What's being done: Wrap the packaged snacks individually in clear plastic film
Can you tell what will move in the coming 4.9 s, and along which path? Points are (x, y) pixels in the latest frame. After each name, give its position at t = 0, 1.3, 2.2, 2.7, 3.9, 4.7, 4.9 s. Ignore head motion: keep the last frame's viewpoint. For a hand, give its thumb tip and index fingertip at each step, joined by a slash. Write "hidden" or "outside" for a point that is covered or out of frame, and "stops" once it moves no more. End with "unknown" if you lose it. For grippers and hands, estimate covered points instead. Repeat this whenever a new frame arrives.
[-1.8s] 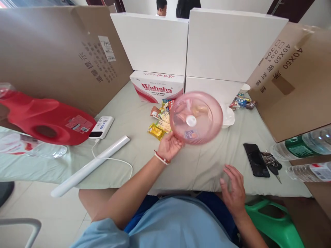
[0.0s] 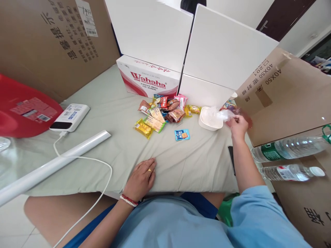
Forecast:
clear plastic film sheet: (223, 116) (169, 168) (173, 169) (173, 168) (175, 167) (175, 167) (174, 157)
left hand: (153, 170)/(158, 163) (166, 164)/(164, 175) (163, 163)/(160, 167) (161, 162)/(157, 161) (172, 162)/(172, 169) (166, 160)/(167, 169) (170, 168)/(170, 170)
right hand: (229, 117)/(230, 118) (173, 168)/(176, 167) (185, 160)/(186, 161) (185, 161)/(186, 163) (180, 167)/(181, 167) (184, 166)/(184, 167) (192, 160)/(186, 156)

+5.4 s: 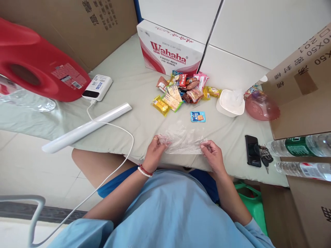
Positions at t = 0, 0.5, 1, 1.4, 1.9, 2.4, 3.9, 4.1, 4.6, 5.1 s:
clear plastic film sheet: (183, 140) (190, 141) (199, 143) (183, 143) (179, 151) (182, 144) (179, 148) stops
green-edged cracker packets: (173, 98) (173, 98) (173, 98) (173, 98) (173, 98) (173, 98) (169, 105) (169, 100) (166, 103) (169, 105)
left hand: (168, 142)/(166, 137) (169, 138)/(165, 137) (176, 147)/(174, 147) (165, 133)/(165, 136) (155, 142)/(154, 133) (158, 125)/(159, 127) (171, 141)/(172, 129) stops
right hand: (201, 145)/(202, 145) (217, 145)/(220, 142) (180, 141)/(176, 138) (190, 144)/(183, 144) (212, 150)/(210, 141) (208, 135)/(207, 137) (174, 115)/(176, 110) (174, 104)/(177, 102) (168, 107)/(176, 101) (174, 110)/(177, 99)

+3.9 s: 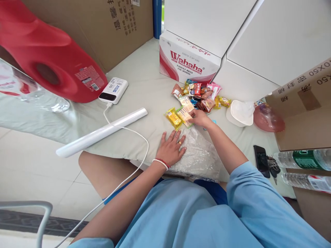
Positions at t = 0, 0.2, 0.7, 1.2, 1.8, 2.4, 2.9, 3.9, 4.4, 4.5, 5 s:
green-edged cracker packets: (186, 112) (186, 108) (182, 110) (185, 112) (202, 119) (219, 131) (217, 139) (196, 151) (194, 150) (195, 146) (196, 144)
right hand: (187, 122)/(189, 117) (189, 111)/(191, 109) (182, 114)/(189, 108) (188, 117)/(191, 107) (206, 126)/(203, 116) (222, 139)/(222, 129) (219, 140)/(216, 137) (195, 155)/(195, 144) (195, 156)/(195, 144) (195, 152)/(195, 142) (196, 150)/(196, 139)

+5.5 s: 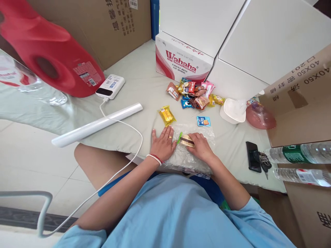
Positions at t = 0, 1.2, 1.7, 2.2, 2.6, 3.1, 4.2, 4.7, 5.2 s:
clear plastic film sheet: (187, 153) (189, 138) (190, 137) (190, 136) (189, 137) (188, 135) (189, 140) stops
green-edged cracker packets: (187, 141) (189, 142) (192, 143) (192, 144) (193, 144) (192, 144) (186, 141) (182, 140) (182, 141)
left hand: (176, 140)/(175, 128) (167, 127)/(167, 124) (190, 143)/(192, 141) (190, 143)/(192, 141) (190, 143)/(192, 142) (190, 143)/(192, 141) (183, 142)/(185, 145) (171, 133)/(173, 132) (165, 131)/(166, 134)
right hand: (187, 147)/(187, 136) (210, 143)/(209, 143) (191, 127)/(186, 124) (193, 127)/(186, 123) (192, 124)/(187, 120) (188, 121)/(189, 122) (189, 142)/(183, 137) (188, 144)/(178, 142) (187, 147)/(179, 146)

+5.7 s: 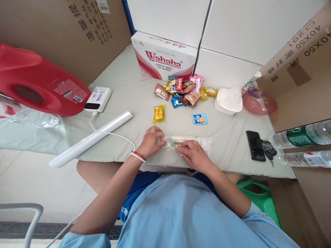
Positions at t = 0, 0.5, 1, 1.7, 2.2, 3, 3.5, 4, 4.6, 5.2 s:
clear plastic film sheet: (184, 143) (193, 139) (195, 142) (181, 139) (193, 143) (235, 115) (254, 103) stops
green-edged cracker packets: (183, 143) (190, 140) (192, 142) (181, 139) (193, 143) (235, 115) (254, 103) stops
left hand: (165, 141)/(162, 140) (185, 143)/(189, 144) (189, 151)/(192, 140) (179, 138)/(175, 133) (196, 155)/(200, 155) unknown
right hand: (183, 155)/(175, 149) (189, 147)/(183, 148) (206, 140)/(205, 141) (189, 139)/(187, 140) (207, 143)/(201, 142) unknown

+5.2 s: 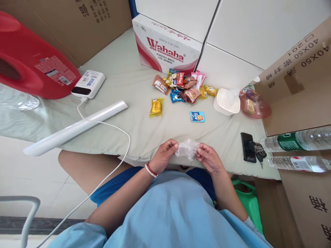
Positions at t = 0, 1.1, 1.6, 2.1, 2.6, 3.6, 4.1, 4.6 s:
clear plastic film sheet: (187, 149) (192, 155) (195, 155) (193, 152) (174, 140) (174, 133) (179, 145) (179, 142)
left hand: (179, 144)/(177, 148) (175, 142)/(170, 149) (186, 149)/(175, 151) (177, 140)/(171, 144) (153, 129)/(163, 140) (151, 118)/(158, 120) (153, 141)/(144, 136) (167, 135)/(168, 125)
right hand: (198, 149)/(199, 151) (206, 145)/(206, 147) (215, 148)/(215, 148) (220, 145)/(219, 146) (212, 147)/(214, 139) (195, 122)/(191, 121) (202, 168)/(198, 164) (194, 144)/(193, 133)

